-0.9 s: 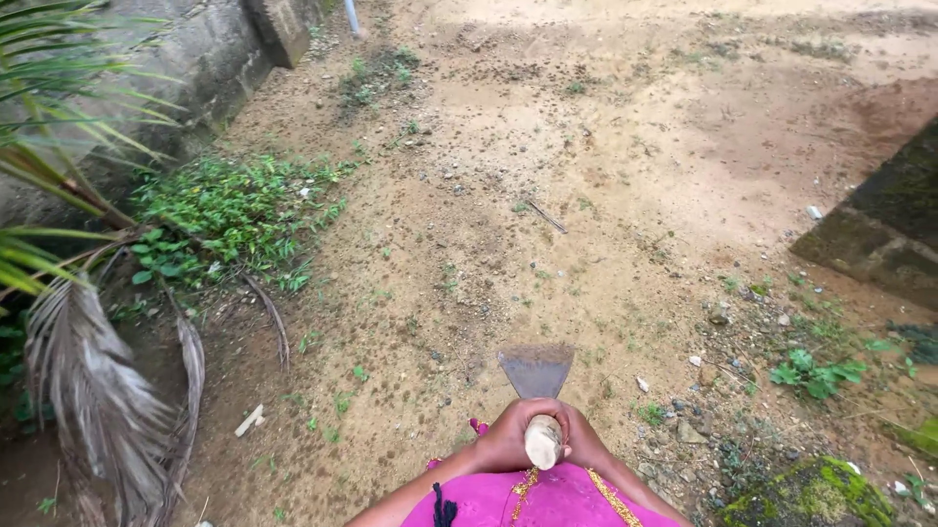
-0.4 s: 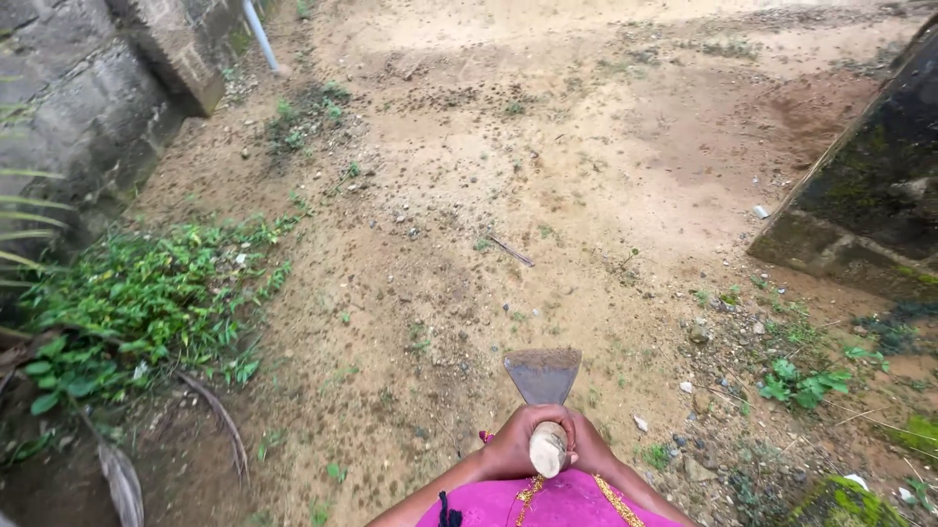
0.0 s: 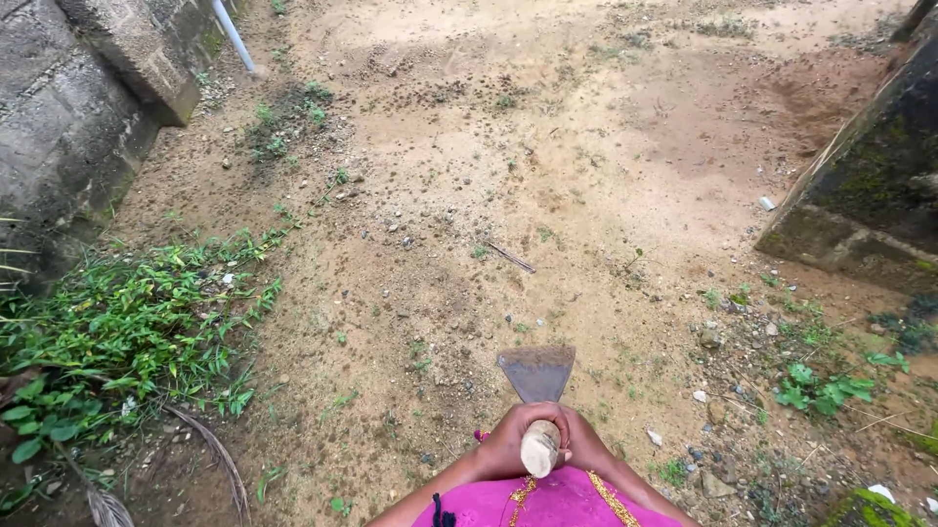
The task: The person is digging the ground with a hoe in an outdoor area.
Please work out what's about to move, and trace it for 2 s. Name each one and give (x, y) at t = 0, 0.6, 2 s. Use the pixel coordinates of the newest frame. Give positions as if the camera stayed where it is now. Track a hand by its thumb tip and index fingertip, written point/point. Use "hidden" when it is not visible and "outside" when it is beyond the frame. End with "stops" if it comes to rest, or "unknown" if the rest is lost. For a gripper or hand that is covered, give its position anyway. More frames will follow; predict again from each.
wooden-handled hoe with metal blade: (538, 394) (560, 266) (567, 136)
left hand: (569, 460)/(559, 443) (602, 300)/(590, 289) (583, 133)/(578, 128)
right hand: (538, 448)/(536, 418) (561, 317)/(551, 291) (562, 186)/(565, 172)

